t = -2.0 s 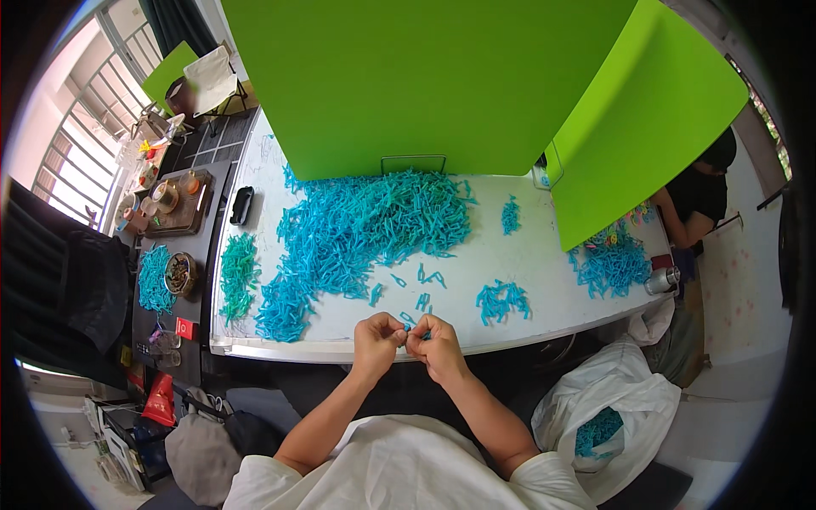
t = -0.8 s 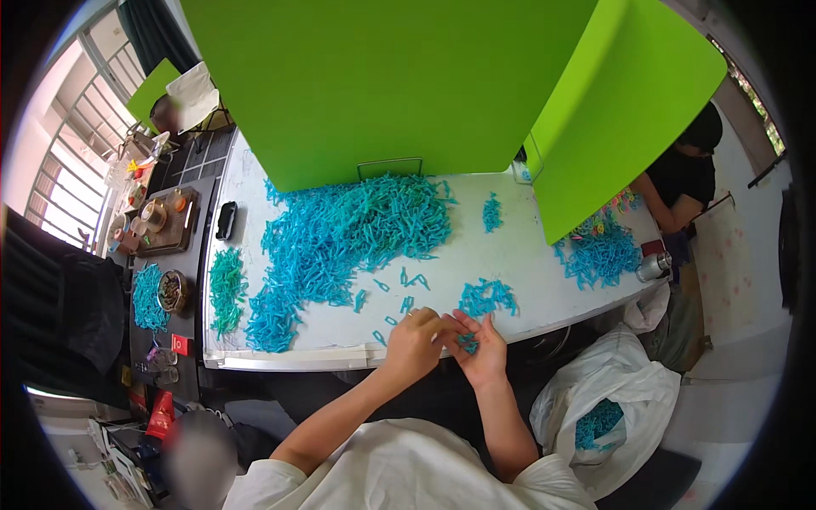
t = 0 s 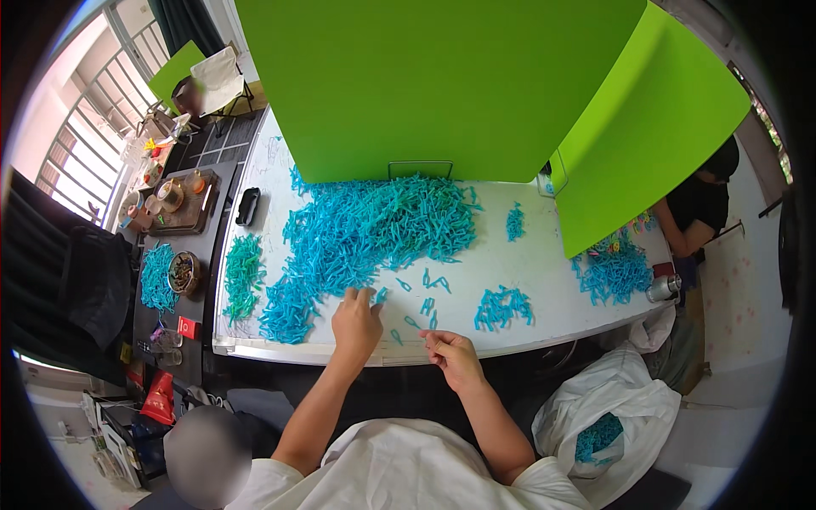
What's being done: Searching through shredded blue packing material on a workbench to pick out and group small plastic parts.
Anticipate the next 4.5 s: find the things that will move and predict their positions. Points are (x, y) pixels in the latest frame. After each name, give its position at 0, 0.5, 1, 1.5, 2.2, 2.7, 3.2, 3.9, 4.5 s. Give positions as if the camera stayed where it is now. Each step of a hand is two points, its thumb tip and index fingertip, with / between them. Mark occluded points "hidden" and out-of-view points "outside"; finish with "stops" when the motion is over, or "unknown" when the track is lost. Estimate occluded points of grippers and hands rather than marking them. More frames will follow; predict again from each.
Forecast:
blue plastic clip: (380, 297) (385, 317) (395, 338) (400, 342) (404, 344) (405, 359) hidden hidden hidden
handful of small blue plastic parts: (459, 356) (443, 361) (437, 354) (430, 346) hidden hidden hidden (506, 338) (417, 351)
left hand: (379, 307)/(373, 297) (389, 319)/(388, 310) (402, 337)/(397, 337) (396, 334)/(398, 337) (402, 344)/(399, 345) (403, 351)/(403, 353) (403, 337)/(393, 328) (423, 304)/(429, 290) (406, 345)/(408, 338)
right hand: (430, 335)/(421, 335) (432, 336)/(425, 335) (412, 343)/(410, 340) (408, 345)/(412, 342) (404, 352)/(413, 352) (408, 362)/(401, 362) (493, 327)/(494, 327) (512, 311)/(499, 311) (432, 317)/(396, 322)

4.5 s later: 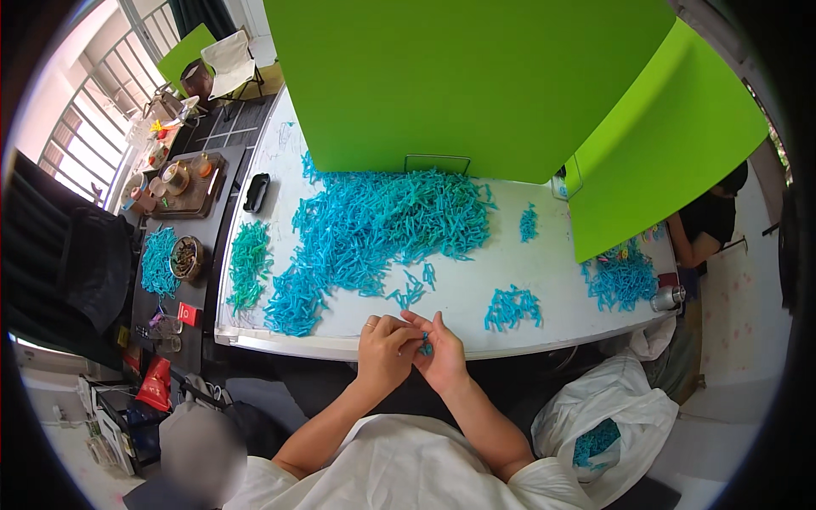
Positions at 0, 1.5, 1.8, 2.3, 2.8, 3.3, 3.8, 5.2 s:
blue plastic clip: hidden (355, 303) (366, 315) (390, 337) (395, 337) (397, 340) (401, 345) hidden
left hand: (415, 341)/(418, 334) (359, 304)/(358, 297) (362, 311)/(361, 309) (390, 334)/(393, 330) (394, 339)/(398, 335) (391, 337)/(395, 337) (398, 343)/(396, 344) (382, 296)/(384, 300)
right hand: (442, 314)/(405, 318) (412, 341)/(412, 339) (404, 340)/(406, 337) (401, 346)/(403, 344) (405, 345)/(406, 344) (407, 345)/(408, 346) (402, 349)/(408, 350) (502, 308)/(509, 302)

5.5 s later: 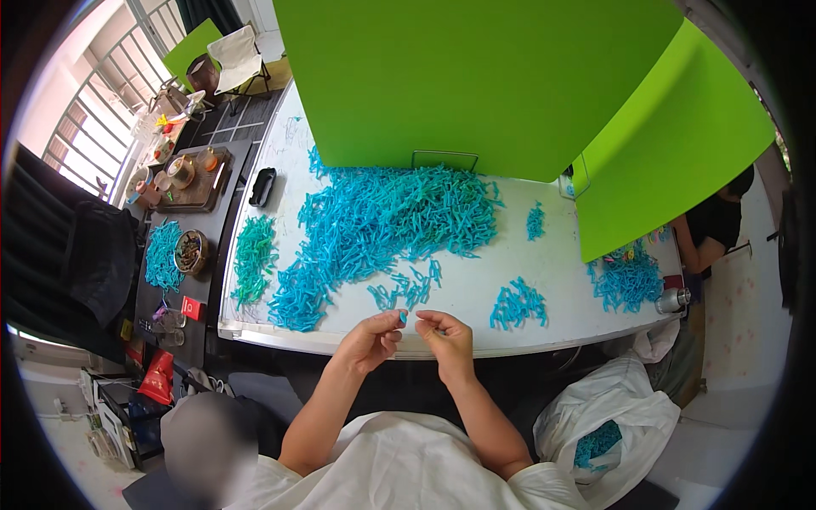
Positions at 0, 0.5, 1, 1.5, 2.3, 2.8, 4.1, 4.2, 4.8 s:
blue plastic clip: hidden (373, 295) (376, 329) (394, 339) (400, 340) (397, 341) (413, 350) (413, 350) (414, 341)
left hand: (393, 313)/(401, 313) (380, 299)/(366, 302) (373, 318)/(375, 314) (387, 333)/(391, 328) (397, 337)/(402, 327) (392, 337)/(397, 337) (412, 341)/(408, 344) (415, 343)/(411, 346) (407, 329)/(406, 333)
right hand: (419, 324)/(420, 314) (415, 329)/(416, 320) (411, 336)/(414, 325) (407, 346)/(404, 340) (407, 348)/(410, 344) (405, 350)/(407, 346) (413, 354)/(410, 352) (412, 356)/(409, 354) (422, 352)/(417, 347)

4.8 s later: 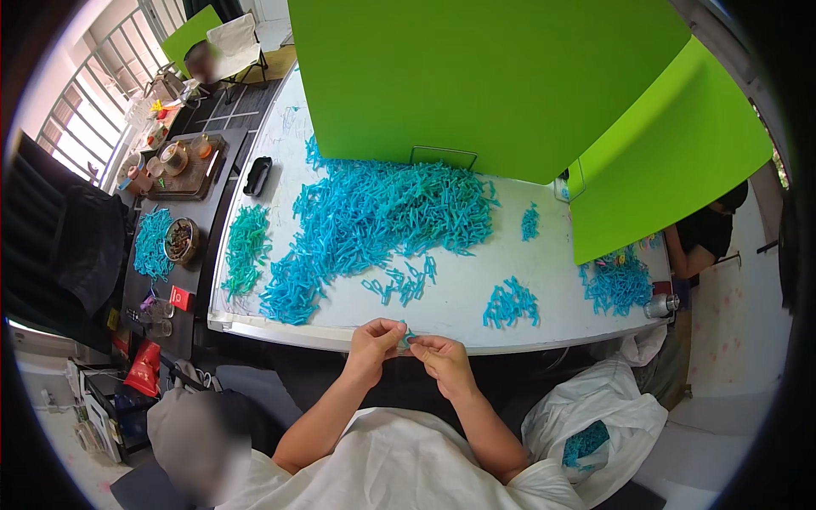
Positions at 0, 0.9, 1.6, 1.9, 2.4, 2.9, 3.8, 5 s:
blue plastic clip: hidden hidden hidden hidden hidden hidden (346, 295) (399, 339)
left hand: (402, 324)/(401, 329) (415, 345)/(413, 339) (401, 345)/(404, 336) (393, 341)/(397, 333) (386, 334)/(390, 333) (352, 276)/(347, 268) (349, 300)/(340, 299) (396, 339)/(397, 339)
right hand: (416, 348)/(411, 343) (495, 329)/(480, 333) (436, 316)/(404, 317) (424, 323)/(402, 321) (405, 331)/(398, 335) (419, 328)/(414, 330) (413, 342)/(413, 337) (402, 346)/(409, 344)

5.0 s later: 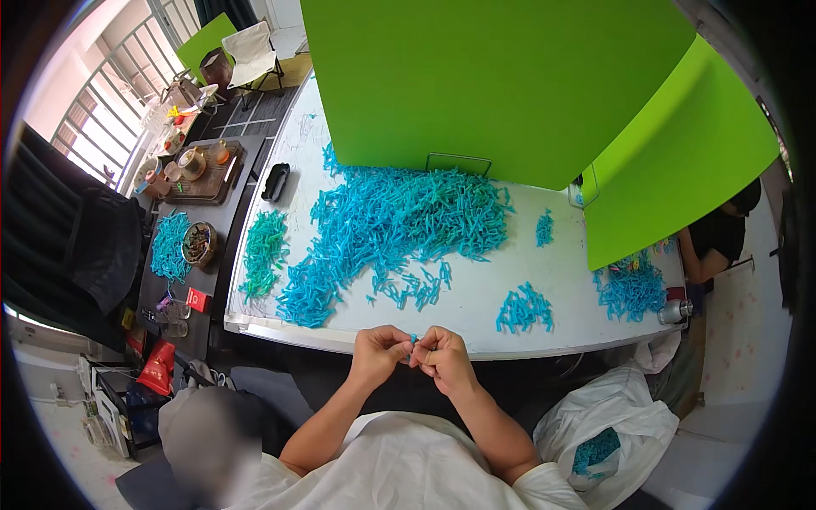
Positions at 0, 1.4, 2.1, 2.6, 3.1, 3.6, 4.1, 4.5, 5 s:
blue plastic clip: hidden hidden hidden hidden hidden (358, 288) (346, 291) (379, 321) (395, 332)
left hand: (410, 343)/(411, 343) (366, 295)/(367, 290) (404, 338)/(407, 331) (359, 294)/(360, 291) (378, 310)/(379, 307) (349, 294)/(353, 285) (355, 289)/(349, 286) (383, 326)/(381, 323) (390, 330)/(393, 329)
right hand: (416, 350)/(423, 348) (480, 314)/(453, 311) (421, 335)/(412, 334) (431, 323)/(427, 322) (415, 325)/(412, 324) (388, 313)/(385, 307) (394, 320)/(394, 316) (412, 329)/(404, 324) (415, 336)/(403, 333)

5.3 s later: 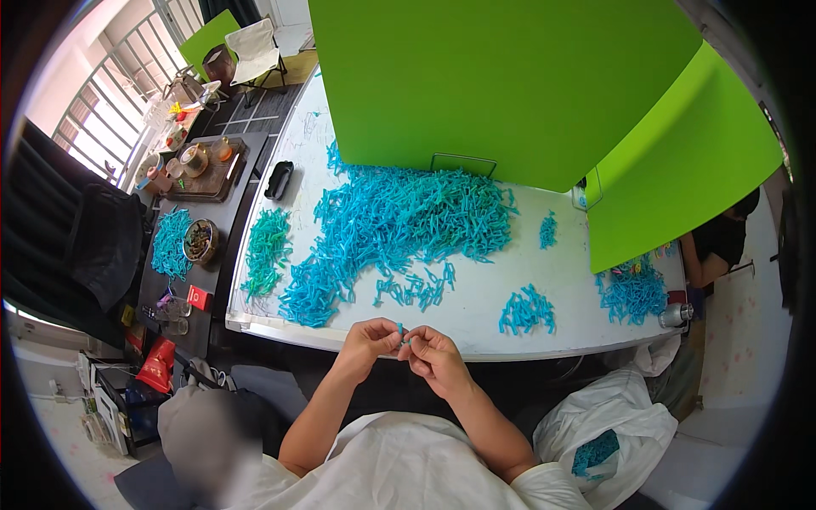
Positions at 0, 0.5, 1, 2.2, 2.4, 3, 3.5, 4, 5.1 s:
blue plastic clip: (402, 334) (406, 335) (408, 338) (415, 339) (412, 332) (413, 334) (411, 337) (416, 339) (443, 354)
left hand: (398, 335)/(401, 334) (403, 336)/(404, 336) (405, 339)/(404, 339) (411, 339)/(410, 339) (412, 333)/(411, 332) (409, 333)/(410, 333) (407, 338)/(405, 338) (413, 340)/(410, 339) (444, 352)/(441, 352)
right hand: (416, 339)/(409, 339) (420, 336)/(417, 338) (417, 340)/(418, 343) (421, 348)/(424, 340) (421, 342)/(425, 335) (423, 340)/(423, 337) (420, 348)/(419, 339) (423, 338)/(421, 336) (455, 347)/(441, 360)

